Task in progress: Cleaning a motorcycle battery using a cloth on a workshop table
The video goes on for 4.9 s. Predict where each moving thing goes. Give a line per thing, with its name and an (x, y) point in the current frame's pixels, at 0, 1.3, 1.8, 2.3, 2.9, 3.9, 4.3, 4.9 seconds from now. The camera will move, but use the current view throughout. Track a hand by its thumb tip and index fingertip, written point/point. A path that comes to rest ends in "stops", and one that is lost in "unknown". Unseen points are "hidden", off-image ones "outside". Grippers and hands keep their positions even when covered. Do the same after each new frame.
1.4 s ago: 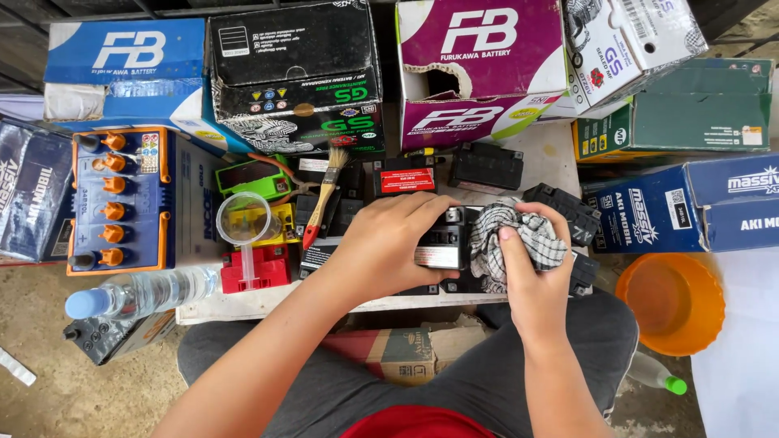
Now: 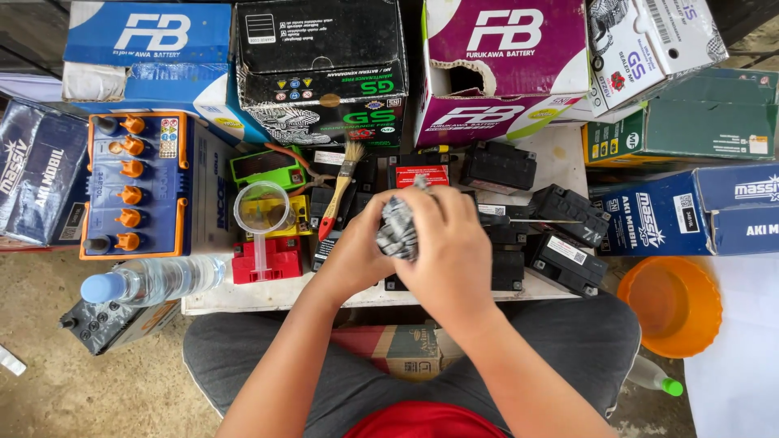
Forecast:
black and white checkered cloth: (400, 225) (459, 217) (482, 219) (443, 227) (464, 221) (410, 246) (443, 246) (427, 249)
right hand: (402, 236)/(401, 194) (458, 226)/(460, 191) (477, 227)/(485, 192) (441, 242)/(443, 201) (460, 237)/(465, 198) (416, 252)/(409, 216) (443, 249)/(446, 216) (428, 255)/(428, 219)

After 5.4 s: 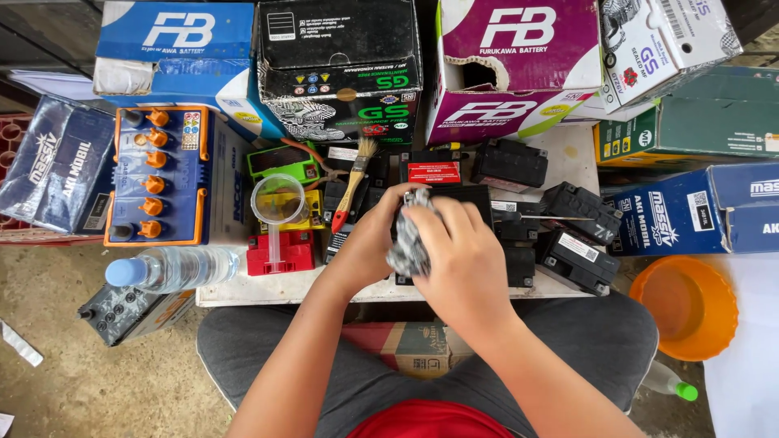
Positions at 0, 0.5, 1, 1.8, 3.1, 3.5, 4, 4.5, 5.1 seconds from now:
black and white checkered cloth: (411, 237) (412, 202) (486, 227) (487, 212) (485, 201) (388, 215) (533, 222) (485, 214) (469, 234)
left hand: (418, 254)/(423, 190) (429, 254)/(420, 191) (435, 256)/(423, 184) (437, 254)/(423, 184) (437, 259)/(424, 186) (434, 255)/(425, 185) (439, 261)/(426, 189) (453, 251)/(453, 155) (438, 250)/(456, 164)
right hand: (420, 250)/(408, 212) (416, 206)/(416, 174) (480, 237)/(484, 206) (485, 217)/(489, 188) (482, 210)/(488, 180) (399, 226)/(392, 185) (515, 213)/(525, 189) (470, 218)/(482, 187) (467, 238)/(469, 208)

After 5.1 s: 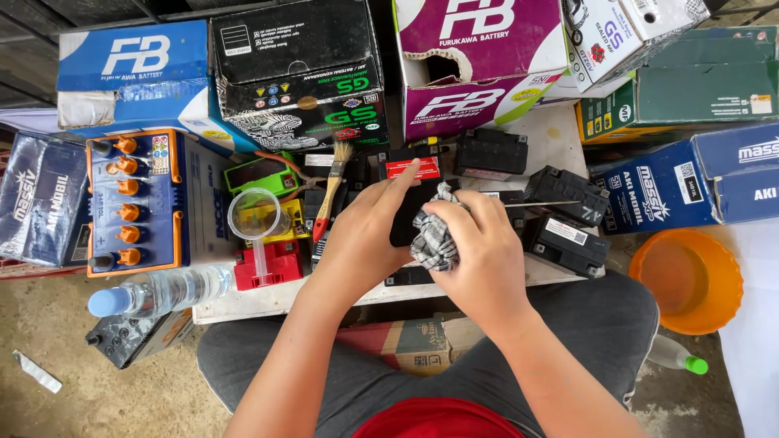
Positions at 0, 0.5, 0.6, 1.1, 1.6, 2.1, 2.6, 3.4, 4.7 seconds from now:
small black motorcycle battery: (420, 212) (424, 214) (421, 214) (419, 215) (399, 217) (396, 219) (412, 216) stops
black and white checkered cloth: (436, 235) (494, 220) (428, 240) (447, 226) (385, 214) (387, 205) (453, 226) (433, 248) (401, 196)
left hand: (413, 252)/(417, 164) (422, 254)/(408, 157) (414, 247)/(403, 153) (421, 255)/(400, 146) (414, 250)/(363, 155) (414, 253)/(363, 155) (418, 261)/(404, 183) (414, 266)/(408, 194) (415, 258)/(396, 197)
right hand: (436, 238)/(431, 209) (476, 219)/(487, 192) (415, 252)/(415, 217) (441, 238)/(439, 201) (392, 217)/(380, 186) (394, 206)/(386, 180) (447, 232)/(448, 205) (432, 245)/(426, 220) (408, 208)/(398, 166)

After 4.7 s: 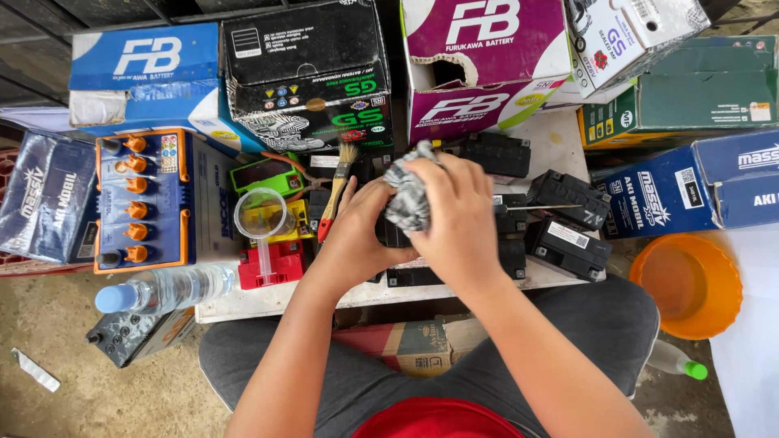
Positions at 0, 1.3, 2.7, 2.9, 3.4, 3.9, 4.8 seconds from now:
small black motorcycle battery: (420, 219) (441, 214) (400, 211) (396, 207) (398, 209) (397, 213) (417, 207)
black and white checkered cloth: (410, 195) (485, 228) (401, 200) (402, 197) (376, 203) (433, 196) (492, 147)
left hand: (422, 257)/(405, 197) (451, 258)/(453, 167) (403, 233)/(382, 173) (396, 240)/(368, 174) (399, 238)/(373, 179) (349, 198)/(370, 171) (367, 157)/(375, 150)
right hand: (416, 207)/(410, 165) (476, 215)/(485, 197) (384, 226)/(396, 180) (392, 209)/(397, 183) (374, 216)/(362, 183) (428, 207)/(422, 176) (492, 133)/(528, 110)

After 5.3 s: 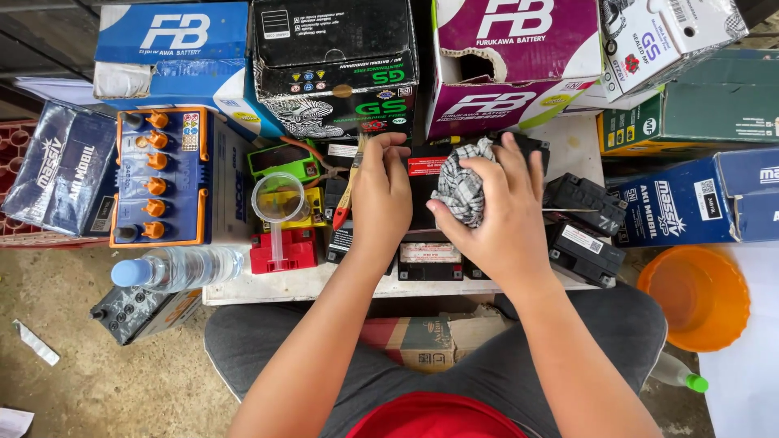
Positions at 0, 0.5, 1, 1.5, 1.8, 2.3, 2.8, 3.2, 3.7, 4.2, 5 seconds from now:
black and white checkered cloth: (464, 183) (467, 198) (431, 199) (422, 193) (469, 185) (432, 194) (426, 190) (474, 187) (468, 196) (439, 201) (468, 179)
right hand: (431, 204)/(465, 163) (458, 220)/(458, 185) (418, 218)/(409, 178) (412, 208)/(408, 173) (458, 206)/(462, 166) (427, 216)/(418, 176) (425, 217)/(410, 172) (466, 205)/(470, 170) (462, 214)/(462, 179) (421, 217)/(432, 186) (454, 186)/(461, 163)

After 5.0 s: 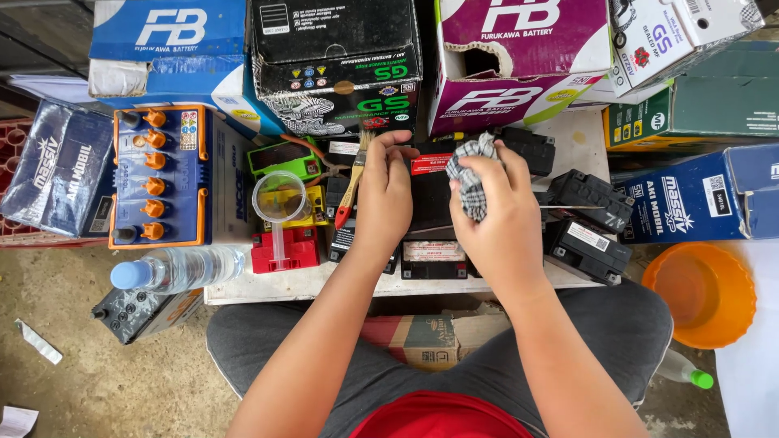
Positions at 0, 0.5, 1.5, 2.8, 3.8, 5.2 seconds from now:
black and white checkered cloth: (472, 176) (448, 182) (434, 190) (436, 193) (473, 178) (466, 177)
left hand: (393, 159)/(408, 139) (393, 159)/(406, 137) (395, 162)/(408, 137) (391, 162)/(404, 137) (409, 196)/(385, 156) (425, 242)/(402, 175)
right hand: (458, 183)/(465, 160) (436, 195)/(435, 158) (419, 196)/(420, 150) (427, 200)/(421, 164) (461, 181)/(464, 148) (454, 182)/(459, 144)

